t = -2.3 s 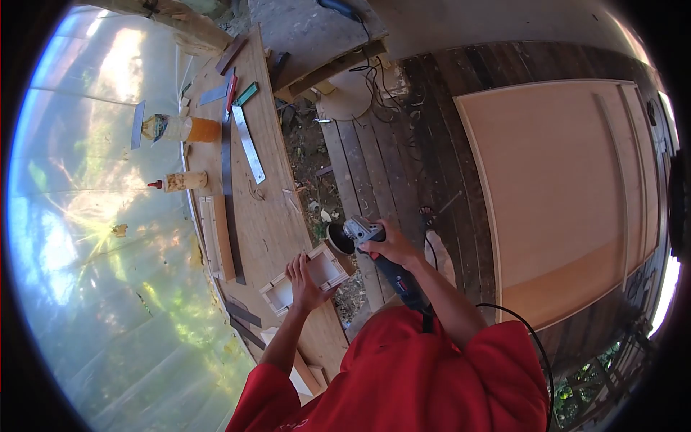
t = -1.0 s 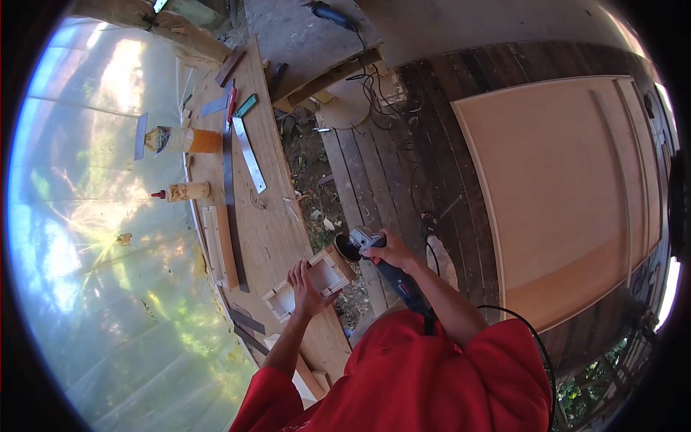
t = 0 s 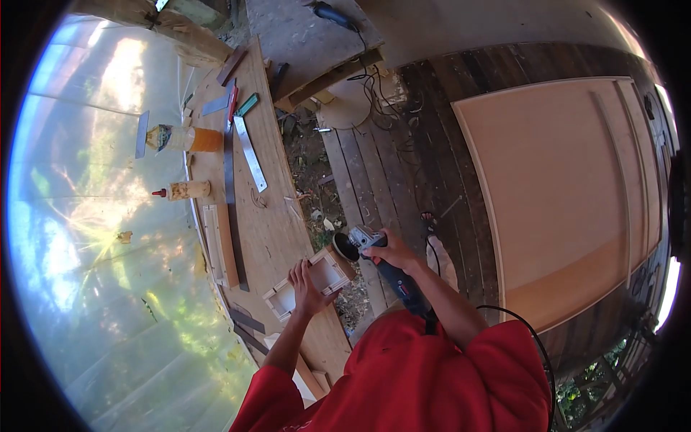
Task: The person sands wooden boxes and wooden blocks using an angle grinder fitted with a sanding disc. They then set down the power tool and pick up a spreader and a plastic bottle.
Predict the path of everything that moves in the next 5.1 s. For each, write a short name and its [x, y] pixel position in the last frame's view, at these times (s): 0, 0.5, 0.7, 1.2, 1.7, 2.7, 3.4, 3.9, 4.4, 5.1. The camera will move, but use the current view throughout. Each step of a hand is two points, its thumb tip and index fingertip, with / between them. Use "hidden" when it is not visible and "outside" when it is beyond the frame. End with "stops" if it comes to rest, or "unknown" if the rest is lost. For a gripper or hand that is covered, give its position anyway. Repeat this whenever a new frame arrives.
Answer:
open wooden box with white bottom: [309, 283] [308, 283] [307, 284] [303, 287] [293, 296] [305, 325] [287, 300] stops
angle grinder with sanding disc: [387, 267] [388, 269] [378, 269] [394, 263] [429, 252] [412, 248] [335, 310] [321, 338] [310, 308] [314, 313]
left hand: [338, 290]/[305, 260] [338, 290]/[305, 259] [338, 289]/[305, 259] [339, 289]/[305, 259] [351, 266]/[333, 266] [333, 326]/[310, 330] [290, 307]/[280, 297] [293, 314]/[291, 306] stops
right hand: [364, 252]/[374, 236] [364, 253]/[375, 236] [358, 254]/[366, 235] [375, 248]/[384, 236] [415, 227]/[418, 225] [389, 222]/[392, 224] [330, 319]/[311, 280] [337, 345]/[303, 328] [322, 317]/[292, 294] [328, 321]/[296, 300]

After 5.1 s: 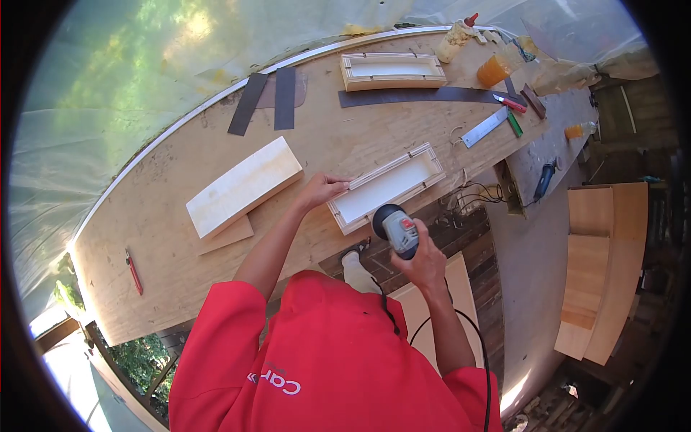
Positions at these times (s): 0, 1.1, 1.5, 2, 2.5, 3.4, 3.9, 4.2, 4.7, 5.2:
angle grinder with sanding disc: [403, 238] [581, 264] [562, 223] [543, 241] [541, 242] [498, 226] [400, 238] [376, 251] [419, 221] [386, 237]
left hand: [347, 185]/[352, 180] [567, 374]/[588, 359] [581, 319]/[591, 307] [371, 357]/[368, 355] [378, 373]/[376, 374] [347, 377]/[342, 380] [297, 252]/[292, 250] [324, 196]/[324, 190] [327, 196]/[327, 193] [327, 195]/[328, 194]
right hand: [394, 253]/[418, 218] [592, 251]/[602, 240] [560, 234]/[570, 223] [555, 223]/[558, 215] [552, 224]/[556, 214] [490, 224]/[508, 197] [396, 254]/[406, 212] [374, 268]/[378, 228] [412, 237]/[432, 201] [380, 255]/[399, 216]

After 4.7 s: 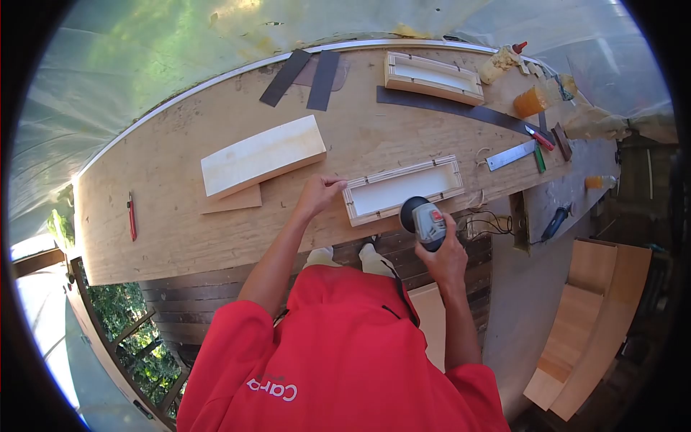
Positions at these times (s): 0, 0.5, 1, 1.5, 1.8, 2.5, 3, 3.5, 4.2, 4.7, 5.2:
open wooden box with white bottom: [404, 190] [402, 190] [405, 192] [404, 188] [404, 188] [413, 188] [410, 190] [408, 185] [419, 187] [424, 185] [433, 190]
angle grinder with sanding disc: [430, 229] [394, 237] [445, 222] [424, 228] [375, 246] [482, 211] [466, 212] [374, 242] [485, 207] [511, 220] [522, 260]
left hand: [344, 184]/[344, 181] [345, 183]/[345, 182] [360, 219]/[349, 227] [335, 219]/[337, 219] [310, 196]/[317, 199] [355, 218]/[349, 220] [341, 224]/[345, 222] [293, 209]/[298, 207] [350, 220]/[348, 222] [392, 216]/[400, 201] [393, 180]/[404, 183]
right hand: [419, 243]/[447, 212] [383, 254]/[411, 219] [434, 236]/[461, 209] [414, 243]/[442, 211] [367, 262]/[388, 225] [473, 221]/[496, 199] [457, 224]/[482, 198] [367, 259]/[390, 221] [477, 220]/[499, 197] [502, 218]/[521, 205] [517, 254]/[538, 245]

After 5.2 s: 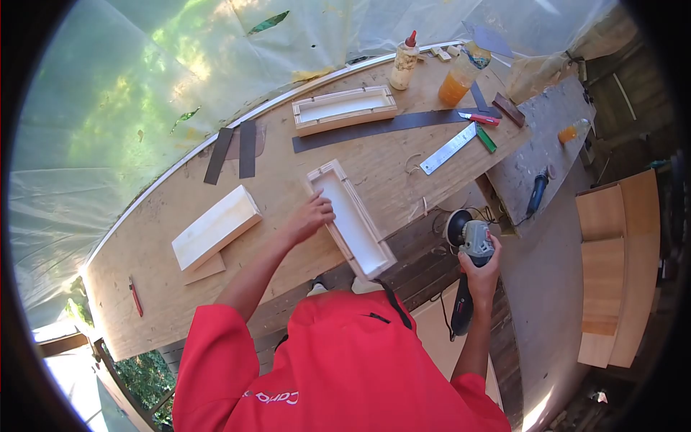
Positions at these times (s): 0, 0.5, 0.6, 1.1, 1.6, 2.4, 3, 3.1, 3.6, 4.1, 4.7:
open wooden box with white bottom: [350, 220] [343, 220] [343, 218] hidden hidden [353, 223] [376, 241] [374, 240] [371, 246] stops
angle grinder with sanding disc: [473, 257] [382, 286] [373, 290] [398, 281] [363, 294] [451, 302] [440, 304] [432, 304] [400, 310] [386, 309] [389, 306]
left hand: [321, 220]/[330, 220] [332, 225]/[321, 195] [332, 224]/[321, 196] unknown
right hand: [463, 253]/[489, 234] [375, 301]/[395, 266] [367, 304]/[387, 270] [388, 294]/[414, 264] [355, 309]/[377, 275] [447, 290]/[472, 279] [445, 291]/[456, 284] [440, 289]/[444, 279] [414, 292]/[412, 287] [404, 291]/[402, 283] [407, 289]/[406, 281]

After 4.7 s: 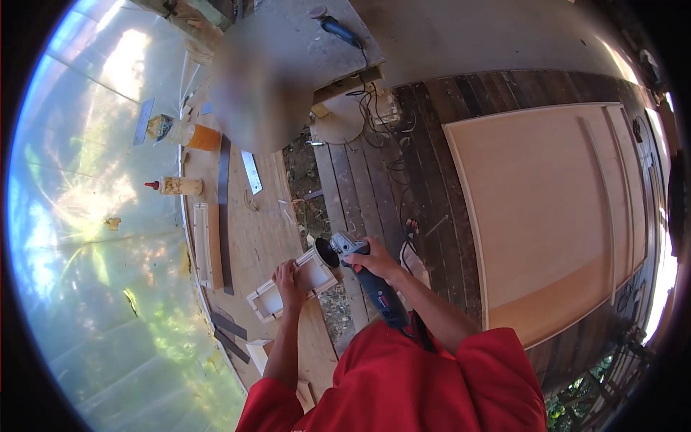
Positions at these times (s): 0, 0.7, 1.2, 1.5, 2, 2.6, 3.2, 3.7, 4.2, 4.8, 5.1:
open wooden box with white bottom: [293, 285] [293, 284] [293, 283] [293, 285] [293, 285] [291, 285] [286, 289] [290, 298] [282, 288] [274, 280] [277, 277]
angle grinder with sanding disc: [367, 278] [375, 288] [384, 297] [376, 288] [370, 284] [386, 290] [443, 265] [437, 248] [425, 249] [417, 249] [411, 251]
left hand: [299, 269]/[295, 261] [296, 270]/[293, 261] [296, 268]/[292, 261] [296, 268]/[292, 261] [296, 269]/[293, 261] [299, 268]/[290, 257] [328, 293]/[320, 281] [285, 281]/[287, 291] [345, 276]/[321, 258] [308, 239]/[289, 227] [331, 266]/[303, 250]
right hand: [346, 259]/[355, 244] [352, 269]/[360, 254] [364, 284]/[372, 267] [353, 268]/[363, 255] [349, 267]/[360, 252] [366, 271]/[376, 256] [437, 233]/[437, 234] [433, 210]/[429, 219] [421, 213]/[422, 218] [408, 221]/[413, 219] [403, 222]/[408, 220]

